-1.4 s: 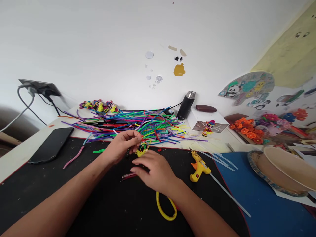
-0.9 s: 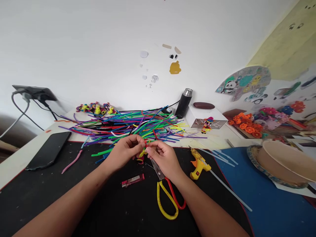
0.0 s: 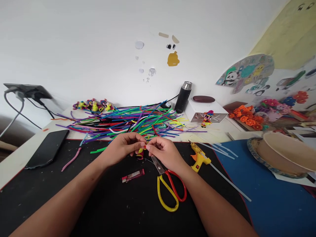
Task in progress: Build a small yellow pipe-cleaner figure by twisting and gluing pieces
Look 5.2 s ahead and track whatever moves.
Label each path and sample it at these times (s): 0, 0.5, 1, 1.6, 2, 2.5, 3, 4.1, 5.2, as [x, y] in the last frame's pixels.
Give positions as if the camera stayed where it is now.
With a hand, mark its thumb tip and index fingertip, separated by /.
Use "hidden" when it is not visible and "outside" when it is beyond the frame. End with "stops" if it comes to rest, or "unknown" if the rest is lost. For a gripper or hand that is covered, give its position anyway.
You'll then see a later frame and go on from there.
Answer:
small red pipe-cleaner piece: [146, 144] [147, 143] [148, 143] [147, 142] [148, 142] [159, 145] stops
left hand: [148, 144]/[145, 146] [147, 143]/[144, 144] [148, 144]/[146, 143] [150, 145]/[145, 147] [149, 143]/[148, 142] [143, 133]/[144, 133] [142, 134]/[144, 136] [139, 134]/[141, 135] [140, 137]/[142, 137]
right hand: [146, 146]/[148, 149] [149, 139]/[150, 143] [149, 140]/[150, 144] [147, 142]/[149, 146] [150, 142]/[152, 146] [162, 147]/[162, 151] [162, 146]/[162, 150] [162, 144]/[161, 145] [160, 146]/[156, 147]

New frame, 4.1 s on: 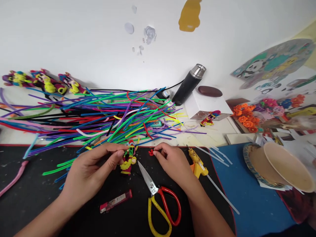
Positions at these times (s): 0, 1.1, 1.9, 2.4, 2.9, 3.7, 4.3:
left hand: [124, 153]/[127, 150] [127, 154]/[130, 152] [128, 154]/[131, 152] [129, 156]/[133, 153] stops
right hand: [155, 152]/[154, 153] [153, 155]/[148, 156] [153, 158]/[148, 161] [155, 160]/[151, 160] [156, 160]/[152, 160] [151, 164]/[146, 155] [154, 159]/[149, 153]

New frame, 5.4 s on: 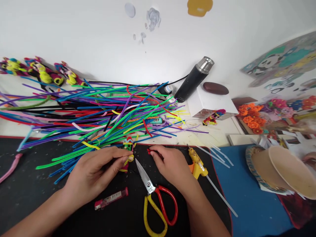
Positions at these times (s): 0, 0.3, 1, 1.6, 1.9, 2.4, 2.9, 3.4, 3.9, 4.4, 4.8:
small red pipe-cleaner piece: [149, 151] [149, 151] [151, 150] [153, 151] [152, 150] [152, 150] [150, 152] [147, 155] [149, 154] [147, 157] [145, 160]
left hand: [128, 159]/[132, 156] [128, 160]/[132, 157] [148, 148]/[148, 151] [150, 152]/[149, 156] [147, 149]/[148, 152] [147, 149]/[146, 153] [149, 150]/[148, 154] [147, 153]/[145, 154] [149, 154]/[143, 157] [150, 160]/[142, 163] [147, 161]/[141, 164]
right hand: [153, 153]/[149, 150] [158, 150]/[155, 149] [158, 152]/[157, 151] [157, 154]/[157, 154] [155, 155]/[156, 152] [155, 153]/[155, 152] [154, 155]/[153, 155] [150, 156]/[151, 159] [153, 153]/[150, 153] [148, 162]/[148, 156] [147, 164]/[147, 159]

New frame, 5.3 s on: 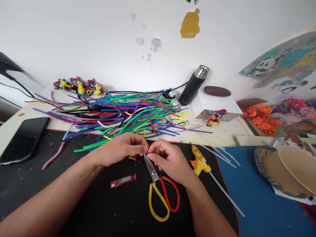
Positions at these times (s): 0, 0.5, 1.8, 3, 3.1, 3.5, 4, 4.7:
small red pipe-cleaner piece: [147, 152] [147, 150] [147, 149] [149, 149] [148, 149] [143, 140] [144, 140] [147, 144]
left hand: [149, 151]/[147, 154] [148, 149]/[145, 152] [149, 148]/[145, 152] [151, 148]/[147, 151] [151, 147]/[147, 149] [146, 136]/[142, 140] [144, 136]/[142, 141] [148, 138]/[145, 143]
right hand: [147, 155]/[149, 154] [149, 153]/[149, 150] [149, 151]/[147, 152] [151, 149]/[152, 152] [153, 146]/[153, 149] [160, 143]/[158, 143] [157, 144]/[154, 141] [157, 145]/[154, 143]

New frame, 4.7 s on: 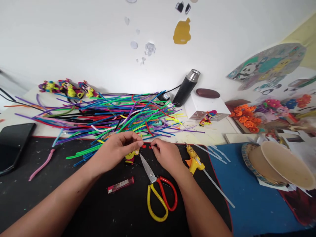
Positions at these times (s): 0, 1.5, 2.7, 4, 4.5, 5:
small red pipe-cleaner piece: [144, 146] [146, 148] [146, 150] [145, 149] [144, 153] [145, 148]
left hand: [145, 141]/[142, 146] [147, 144]/[143, 149] [150, 148]/[145, 152] [149, 145]/[143, 150] [149, 150]/[144, 154] [150, 144]/[143, 149]
right hand: [154, 147]/[151, 145] [150, 147]/[150, 149] [148, 148]/[150, 151] [147, 147]/[148, 150] [147, 153]/[147, 156] [146, 149]/[147, 150]

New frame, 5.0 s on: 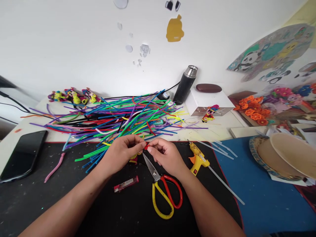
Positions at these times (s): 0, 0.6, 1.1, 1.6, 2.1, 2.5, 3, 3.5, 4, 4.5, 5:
small red pipe-cleaner piece: [146, 147] [147, 150] [146, 149] [144, 144] [145, 146] [145, 146] [146, 146] [149, 145] [158, 144] stops
left hand: [150, 143]/[144, 148] [151, 146]/[146, 151] [149, 145]/[146, 149] [147, 140]/[141, 146] [149, 142]/[143, 147] [147, 140]/[142, 147] [149, 141]/[143, 148] [149, 142]/[145, 148] [154, 145]/[155, 148] [155, 142]/[155, 146] [123, 135]/[121, 137]
right hand: [148, 148]/[148, 149] [149, 151]/[150, 152] [149, 149]/[149, 151] [151, 146]/[149, 143] [149, 148]/[146, 146] [149, 147]/[147, 145] [149, 145]/[148, 146] [153, 145]/[152, 148] [162, 145]/[161, 146] [162, 143]/[160, 143] [144, 155]/[140, 155]

